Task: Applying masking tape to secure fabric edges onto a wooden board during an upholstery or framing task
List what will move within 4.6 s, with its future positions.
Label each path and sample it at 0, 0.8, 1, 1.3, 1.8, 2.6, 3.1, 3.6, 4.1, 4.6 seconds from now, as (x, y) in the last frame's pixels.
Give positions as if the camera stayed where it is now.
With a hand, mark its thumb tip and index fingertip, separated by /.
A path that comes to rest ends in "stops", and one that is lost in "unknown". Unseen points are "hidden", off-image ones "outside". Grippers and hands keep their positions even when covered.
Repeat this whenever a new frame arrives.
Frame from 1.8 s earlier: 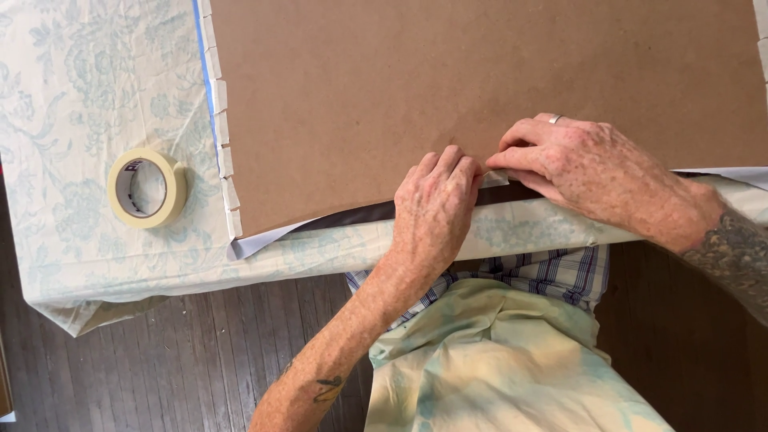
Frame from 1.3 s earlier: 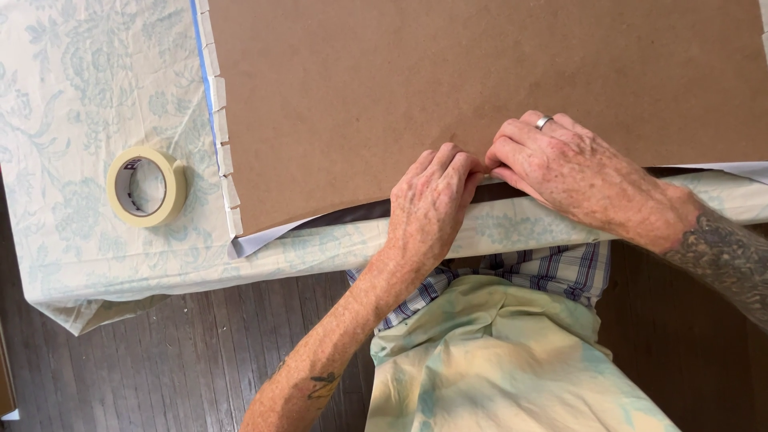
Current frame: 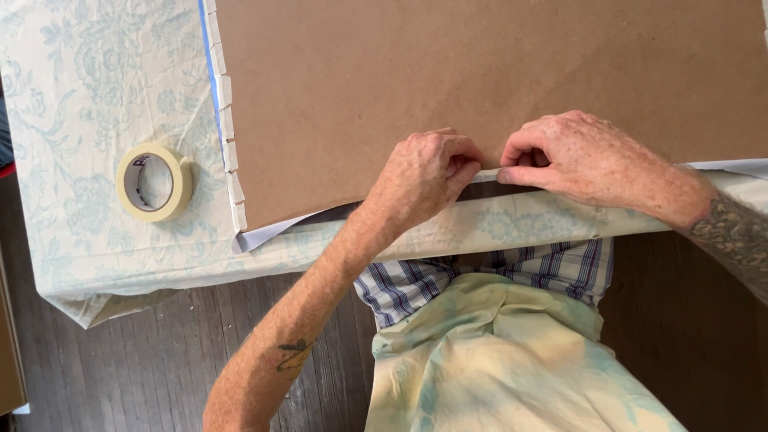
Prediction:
left hand: (477, 163)/(483, 168) (478, 167)/(470, 173) (476, 169)/(469, 173) (478, 169)/(469, 169) (478, 181)/(458, 146) (477, 173)/(463, 143) (468, 202)/(458, 178) (492, 224)/(465, 186) (486, 222)/(457, 188) (486, 226)/(460, 190)
right hand: (500, 175)/(511, 174) (490, 172)/(525, 177) (490, 171)/(528, 178) (492, 172)/(531, 180) (500, 176)/(550, 158) (503, 168)/(551, 154) (538, 183)/(509, 158) (518, 168)/(503, 153) (461, 172)/(480, 174) (446, 172)/(467, 171)

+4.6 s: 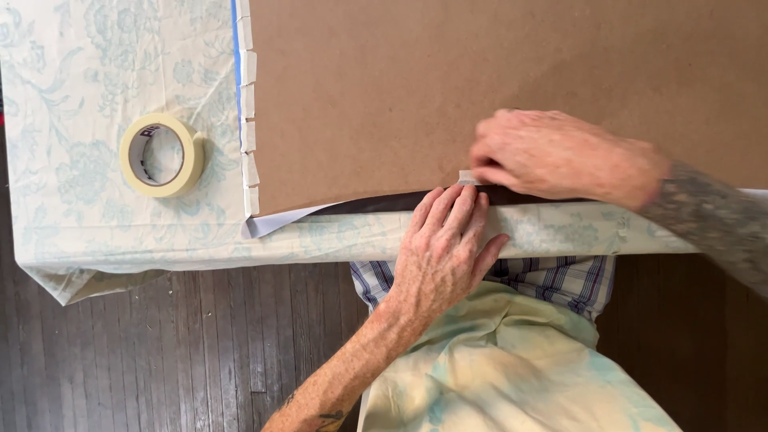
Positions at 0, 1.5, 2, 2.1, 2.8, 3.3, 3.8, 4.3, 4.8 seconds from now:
roll of masking tape: (161, 155) (245, 121) (372, 97) (376, 94) (364, 95) stops
strip of masking tape: hidden (293, 119) (438, 105) (442, 102) (530, 177) (523, 179) stops
left hand: (507, 235)/(482, 196) (290, 152)/(277, 97) (416, 122)/(432, 94) (422, 121)/(435, 96) (510, 172)/(500, 182) (516, 172)/(517, 173) (511, 175)/(507, 177) (508, 173)/(497, 177) (509, 174)/(495, 176)
right hand: (469, 176)/(487, 178) (306, 123)/(289, 87) (457, 110)/(450, 82) (461, 110)/(453, 87) (556, 175)/(539, 159) (540, 185)/(543, 175) (538, 179)/(547, 180) (528, 179)/(550, 178) (524, 179)/(552, 187)

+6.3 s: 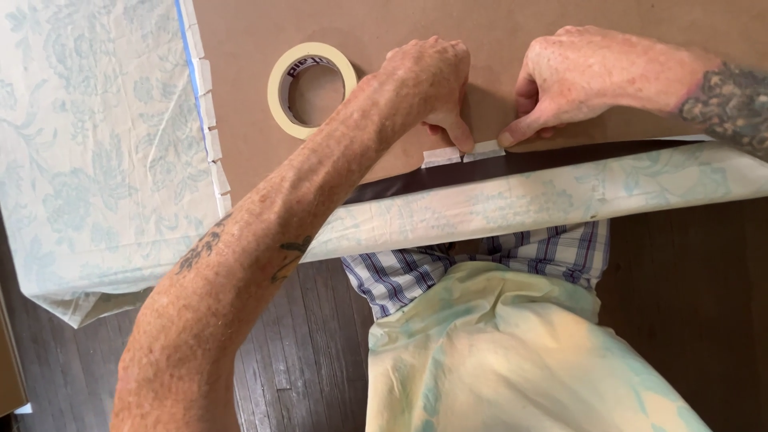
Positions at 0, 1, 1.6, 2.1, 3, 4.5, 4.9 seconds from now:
left hand: (468, 158)/(444, 106) (504, 215)/(483, 173) (528, 231)/(487, 166) (531, 231)/(487, 166) (529, 230)/(488, 163) (524, 227)/(486, 167) (523, 226)/(486, 166)
right hand: (499, 145)/(555, 134) (496, 137)/(509, 147) (478, 138)/(494, 145) (463, 143)/(479, 147) (438, 144)/(458, 151) (418, 149)/(443, 152) (422, 139)/(434, 136)

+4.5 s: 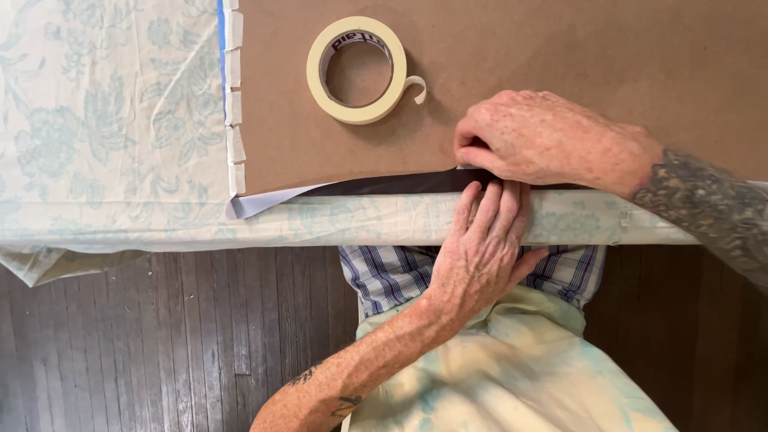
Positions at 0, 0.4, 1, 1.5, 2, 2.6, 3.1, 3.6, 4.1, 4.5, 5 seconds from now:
roll of masking tape: (356, 70) (356, 70) (362, 69) (374, 61) (377, 63) (360, 46) stops
strip of masking tape: hidden hidden hidden (439, 81) (442, 68) (546, 92) (611, 160) (605, 165) (577, 169) (570, 170) (567, 168)
left hand: (549, 249)/(523, 185) (550, 248)/(525, 184) (397, 116)/(400, 61) (422, 87)/(431, 77) (436, 75)/(439, 69) (421, 53)/(419, 43) (563, 151)/(553, 124) (608, 164)/(585, 173) (568, 163)/(555, 169) (560, 164)/(547, 167) (557, 163)/(543, 167)
right hand: (461, 156)/(483, 163) (464, 146)/(474, 145) (413, 91)/(417, 64) (444, 87)/(447, 62) (445, 71)/(443, 62) (541, 105)/(549, 91) (625, 177)/(621, 157) (605, 169)/(610, 155) (588, 174)/(609, 157) (582, 174)/(601, 156) (581, 175)/(600, 155)

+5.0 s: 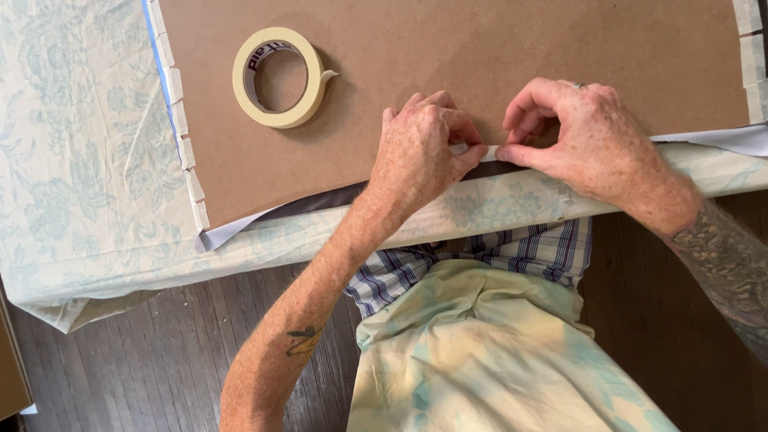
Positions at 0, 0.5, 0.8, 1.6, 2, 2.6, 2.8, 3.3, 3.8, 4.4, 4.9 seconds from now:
left hand: (483, 149)/(472, 154) (490, 156)/(465, 154) (462, 161)/(472, 143) (487, 156)/(492, 152) (472, 148)/(485, 153) (470, 150)/(462, 156) (470, 147)/(463, 151) (462, 144)/(477, 158) (486, 148)/(479, 153) (490, 142)/(475, 139) (490, 138)/(490, 119)
right hand: (502, 157)/(513, 135) (503, 158)/(511, 135) (528, 149)/(513, 131) (511, 157)/(510, 150) (503, 159)/(516, 156) (500, 157)/(520, 153) (500, 160)/(523, 148) (502, 155)/(522, 152) (503, 156)/(523, 154) (497, 153)/(518, 155) (495, 153)/(514, 155)

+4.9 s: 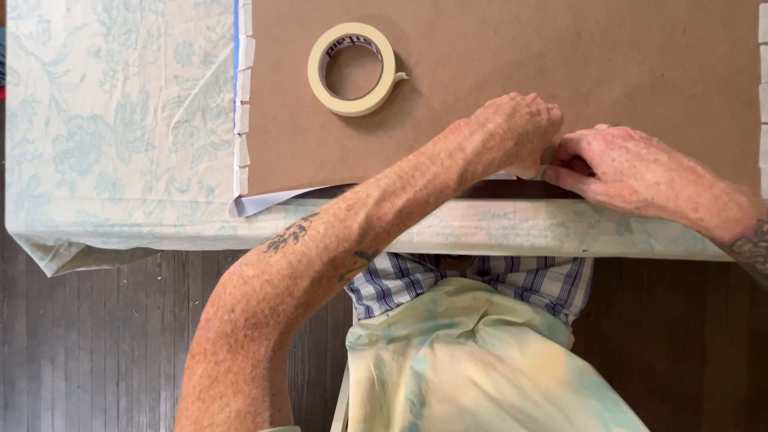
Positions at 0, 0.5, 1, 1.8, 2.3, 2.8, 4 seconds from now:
left hand: (534, 164)/(536, 148) (538, 172)/(538, 137) (535, 202)/(535, 180) (561, 249)/(546, 177) (575, 253)/(553, 170) (595, 270)/(574, 163) (564, 244)/(541, 182)
right hand: (546, 175)/(557, 182) (545, 175)/(557, 184) (546, 175)/(574, 186) (544, 176)/(587, 189) (568, 174)/(599, 168) (615, 169)/(607, 155) (593, 200)/(565, 172)

